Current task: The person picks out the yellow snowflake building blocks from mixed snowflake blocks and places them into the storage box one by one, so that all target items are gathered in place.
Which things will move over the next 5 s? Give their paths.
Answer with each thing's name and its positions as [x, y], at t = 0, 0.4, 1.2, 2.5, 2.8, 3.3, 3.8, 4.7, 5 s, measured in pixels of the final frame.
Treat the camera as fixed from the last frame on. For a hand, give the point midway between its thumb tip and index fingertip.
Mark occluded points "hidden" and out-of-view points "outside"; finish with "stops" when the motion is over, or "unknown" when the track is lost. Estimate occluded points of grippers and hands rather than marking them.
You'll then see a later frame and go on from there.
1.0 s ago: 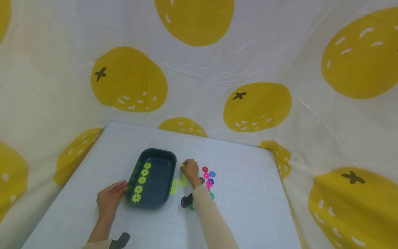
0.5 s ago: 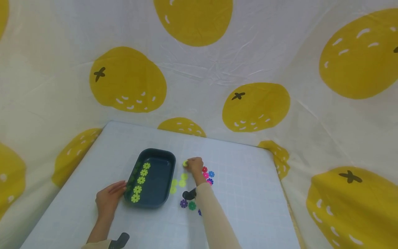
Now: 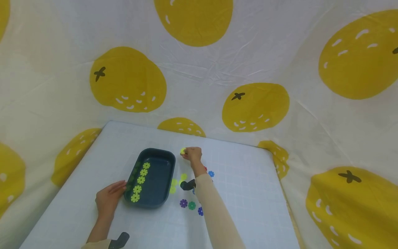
yellow snowflake block: [183, 151] [173, 146] [159, 151] [157, 162] stops
right hand: [185, 150] [174, 146] [159, 151] [162, 159] [163, 157] [165, 156] [177, 150] [182, 176] [182, 176]

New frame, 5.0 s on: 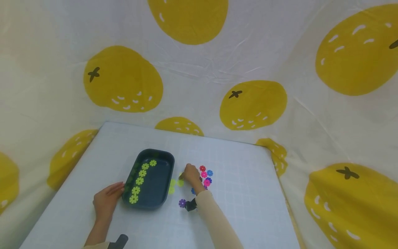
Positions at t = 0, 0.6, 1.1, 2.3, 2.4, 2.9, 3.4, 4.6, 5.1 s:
yellow snowflake block: [182, 176] [185, 172] [188, 167] [185, 154] [183, 152] [166, 154] [154, 163] [150, 170] [151, 169]
right hand: [181, 176] [184, 172] [190, 167] [187, 154] [185, 153] [167, 154] [154, 163] [151, 171] [156, 164]

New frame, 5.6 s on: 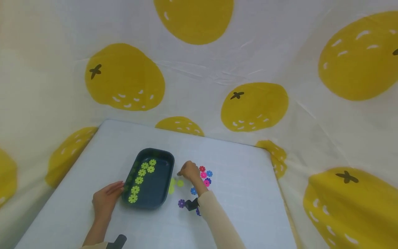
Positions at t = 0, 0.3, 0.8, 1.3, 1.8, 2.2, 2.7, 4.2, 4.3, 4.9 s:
yellow snowflake block: [180, 183] [180, 183] [180, 183] [184, 172] [188, 165] [189, 163] [186, 162] [149, 172] [149, 174] [148, 176]
right hand: [178, 174] [179, 183] [179, 181] [185, 172] [190, 164] [191, 163] [188, 161] [148, 171] [148, 173] [150, 176]

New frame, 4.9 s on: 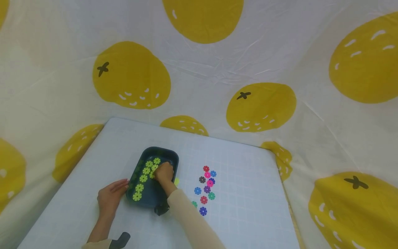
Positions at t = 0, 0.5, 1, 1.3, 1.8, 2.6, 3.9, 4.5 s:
yellow snowflake block: [177, 181] [177, 181] [177, 181] [177, 181] [177, 181] [176, 182] [185, 161] [177, 161]
right hand: [154, 175] [157, 172] [178, 160] [186, 169] [185, 175] [176, 180] [186, 159] [178, 159]

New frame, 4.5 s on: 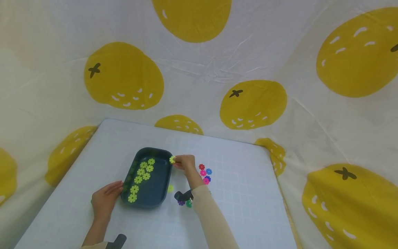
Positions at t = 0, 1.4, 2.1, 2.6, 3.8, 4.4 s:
yellow snowflake block: [172, 160] [145, 180] [144, 183] stops
right hand: [173, 158] [145, 180] [148, 182] [150, 180] [169, 188] [169, 188]

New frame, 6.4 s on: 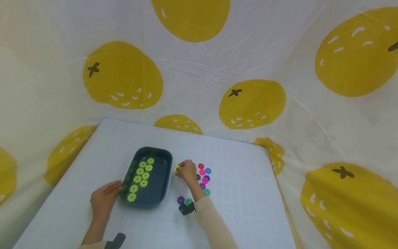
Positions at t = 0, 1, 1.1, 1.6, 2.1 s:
yellow snowflake block: [177, 169] [143, 187] [142, 189] [141, 191] [140, 192]
right hand: [176, 169] [142, 188] [141, 189] stops

